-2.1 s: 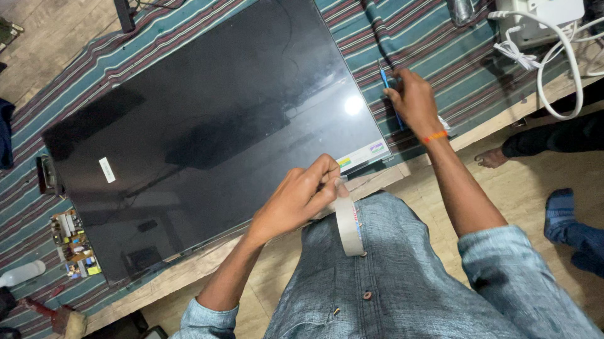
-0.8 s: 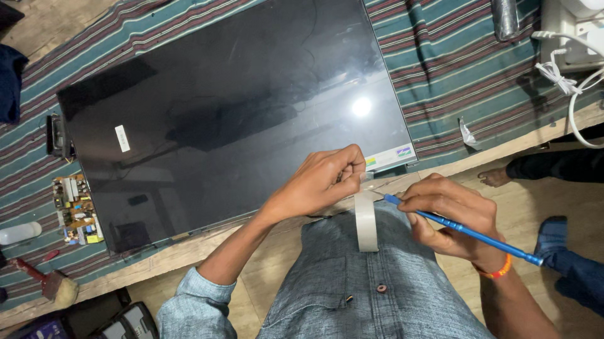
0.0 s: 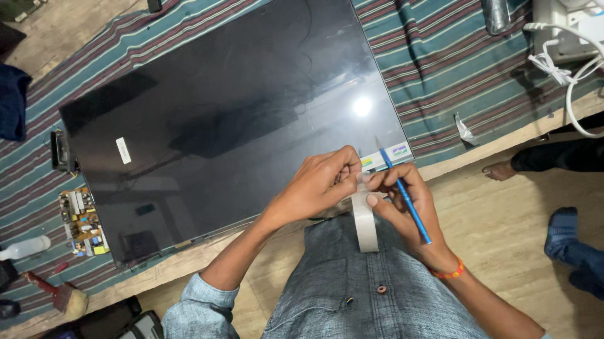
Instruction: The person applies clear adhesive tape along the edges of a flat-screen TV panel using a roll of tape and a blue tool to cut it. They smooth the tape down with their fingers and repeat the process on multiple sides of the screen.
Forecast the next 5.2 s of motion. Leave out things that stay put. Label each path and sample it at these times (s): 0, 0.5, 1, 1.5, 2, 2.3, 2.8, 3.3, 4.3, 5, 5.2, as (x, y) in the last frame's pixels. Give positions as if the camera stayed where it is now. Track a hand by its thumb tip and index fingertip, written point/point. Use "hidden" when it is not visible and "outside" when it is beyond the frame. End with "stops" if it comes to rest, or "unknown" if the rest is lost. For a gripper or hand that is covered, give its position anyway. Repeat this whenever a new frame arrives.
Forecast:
roll of clear adhesive tape: (365, 222) (369, 221) (403, 199) (468, 165) (469, 151) (455, 137) (432, 138) (404, 142) (432, 107) (424, 107) (423, 101)
blue craft knife: (404, 193) (403, 193) (460, 193) (535, 172) (528, 154) (509, 130) (502, 122) (466, 74) (475, 63) stops
small scrap of clear tape: hidden hidden (377, 116) (458, 77) (500, 57) (551, 32) (551, 32) hidden hidden hidden hidden
left hand: (357, 177)/(353, 173) (359, 176)/(354, 171) (375, 125)/(368, 128) (438, 89)/(435, 87) (443, 84)/(449, 67) (462, 117)/(463, 99) (434, 109)/(431, 104) (393, 109)/(390, 108) (418, 73)/(416, 72) (399, 52)/(401, 56) (400, 44)/(400, 47)
right hand: (371, 199)/(385, 186) (371, 195)/(387, 184) (423, 184)/(446, 177) (498, 155)/(529, 158) (494, 137)/(523, 140) (475, 116)/(502, 113) (481, 107)/(480, 101) (451, 89)/(454, 68) (449, 86)/(447, 58) (440, 122)/(427, 126) (450, 111)/(432, 100)

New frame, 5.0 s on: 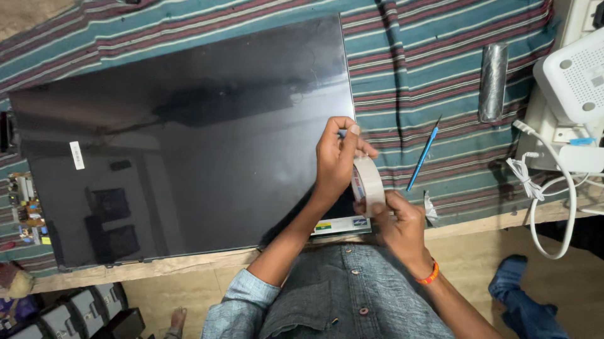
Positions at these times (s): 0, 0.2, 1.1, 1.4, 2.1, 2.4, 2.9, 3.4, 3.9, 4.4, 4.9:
roll of clear adhesive tape: (368, 186) (366, 183) (361, 153) (370, 142) (375, 135) (352, 133) (358, 115) (366, 88) (367, 85) stops
left hand: (355, 130)/(358, 131) (356, 124)/(358, 124) (360, 109)/(360, 110) (380, 156)/(345, 103) (388, 169)/(381, 144) (370, 149)/(361, 160) (364, 119)/(369, 115) (370, 82)/(378, 76) (372, 75)/(379, 73) (373, 73)/(382, 72) (375, 71)/(385, 72)
right hand: (380, 203)/(369, 201) (388, 199)/(374, 184) (368, 111)/(371, 103) (372, 109)/(374, 105) (376, 104)/(381, 97) (389, 87)/(394, 85) (354, 14)/(356, 16) (344, 9)/(348, 16) (344, 2)/(350, 13) (344, 0)/(351, 9) outside/(354, 8)

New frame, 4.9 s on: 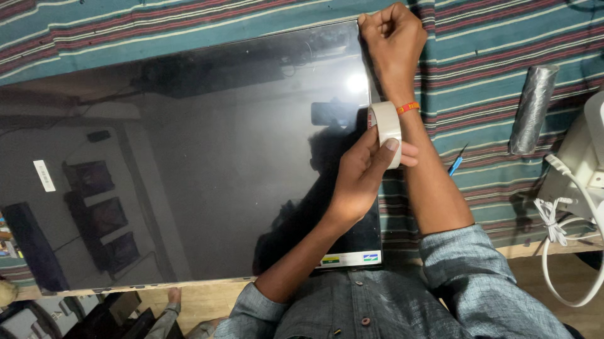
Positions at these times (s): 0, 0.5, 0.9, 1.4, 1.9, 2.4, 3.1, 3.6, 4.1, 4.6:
left hand: (393, 142)/(405, 134) (392, 141)/(404, 132) (389, 137)/(396, 122) (387, 125)/(393, 118) (389, 121)/(392, 121) (391, 121)/(393, 120) (387, 122)/(391, 121) (386, 121)/(390, 123) (371, 53)/(358, 2) (373, 59)/(360, 11)
right hand: (363, 14)/(374, 25) (361, 28)/(377, 14) (359, 27)/(371, 19) (357, 30)/(365, 24) (358, 36)/(365, 28) (359, 48)/(372, 24) (358, 54)/(372, 15) (372, 172)/(409, 133) (384, 156)/(384, 145) (386, 164)/(387, 155)

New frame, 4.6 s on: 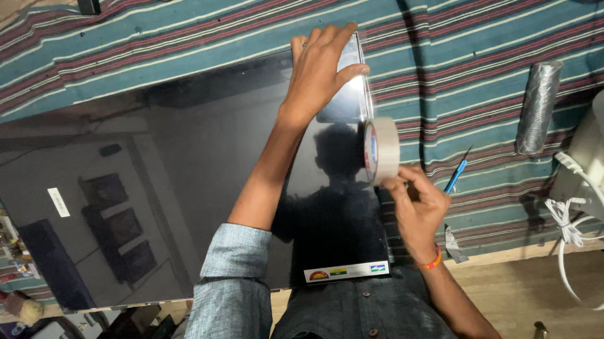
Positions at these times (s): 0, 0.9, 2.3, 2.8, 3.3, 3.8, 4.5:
roll of clear adhesive tape: (381, 151) (382, 167) (381, 163) (378, 178) (388, 229) (388, 219) (390, 222)
left hand: (371, 71)/(354, 23) (369, 78)/(353, 17) (370, 112)/(355, 40) (374, 127)/(350, 56) (374, 123)/(350, 53) (374, 125)/(351, 57) (377, 160)/(359, 106)
right hand: (391, 179)/(391, 169) (389, 176)/(399, 159) (385, 168)/(396, 151) (392, 189)/(391, 182) (372, 246)/(413, 244) (371, 236)/(394, 218) (369, 237)/(394, 219)

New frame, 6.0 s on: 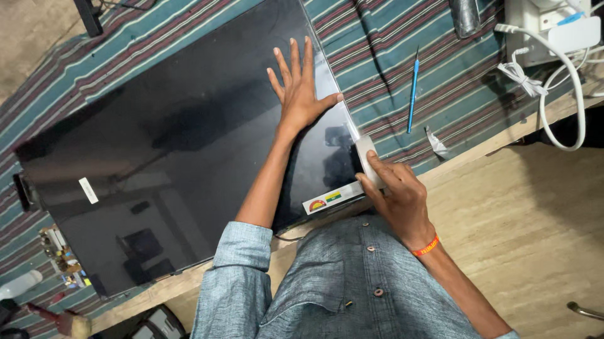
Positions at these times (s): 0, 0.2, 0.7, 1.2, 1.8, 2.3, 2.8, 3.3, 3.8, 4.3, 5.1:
roll of clear adhesive tape: (369, 161) (369, 158) (366, 154) (365, 155) (379, 187) (389, 209) stops
left hand: (344, 100)/(305, 40) (343, 98)/(305, 43) (342, 99)/(313, 55) (356, 128)/(331, 82) (360, 128)/(326, 84) (358, 129)/(324, 84) (359, 127)/(325, 83) (357, 126)/(326, 81) (360, 138)/(337, 100) (375, 179)/(357, 133) (360, 167)/(351, 142)
right hand: (361, 178)/(371, 151) (359, 169)/(369, 142) (355, 161)/(363, 134) (353, 161)/(363, 133) (372, 208)/(392, 183) (383, 221)/(394, 208) (384, 223)/(392, 209) (384, 223)/(392, 208) (385, 221)/(392, 207) stops

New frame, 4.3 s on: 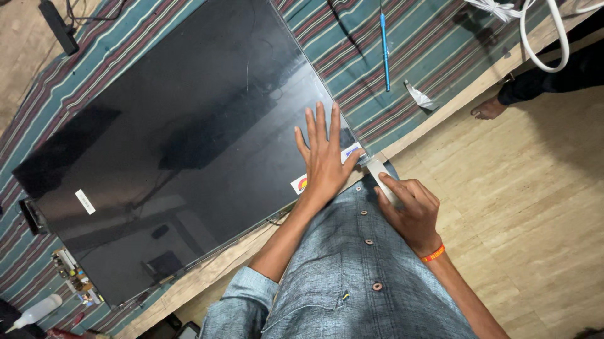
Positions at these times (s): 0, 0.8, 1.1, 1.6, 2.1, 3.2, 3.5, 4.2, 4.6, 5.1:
roll of clear adhesive tape: (382, 182) (380, 178) (390, 182) (408, 196) (414, 197) (424, 193) (426, 191) stops
blue craft knife: (385, 50) (385, 50) (385, 50) (385, 50) (426, 58) (492, 76) (484, 125) (463, 141) (457, 143) (482, 128)
left hand: (363, 151)/(335, 106) (344, 140)/(330, 115) (375, 185)/(363, 172) (394, 178)/(391, 173) (403, 183)/(383, 180) (412, 179)/(401, 174) (415, 177)/(403, 173) (417, 178)/(406, 174) (417, 179)/(405, 174) (423, 180)/(407, 173)
right hand: (378, 190)/(382, 174) (375, 189)/(380, 172) (392, 202)/(392, 177) (432, 155)/(432, 144) (424, 61)/(421, 47) (518, 69)/(472, 62) (466, 133)/(458, 121) (448, 149)/(443, 144) (443, 151)/(438, 146) (465, 134)/(460, 128)

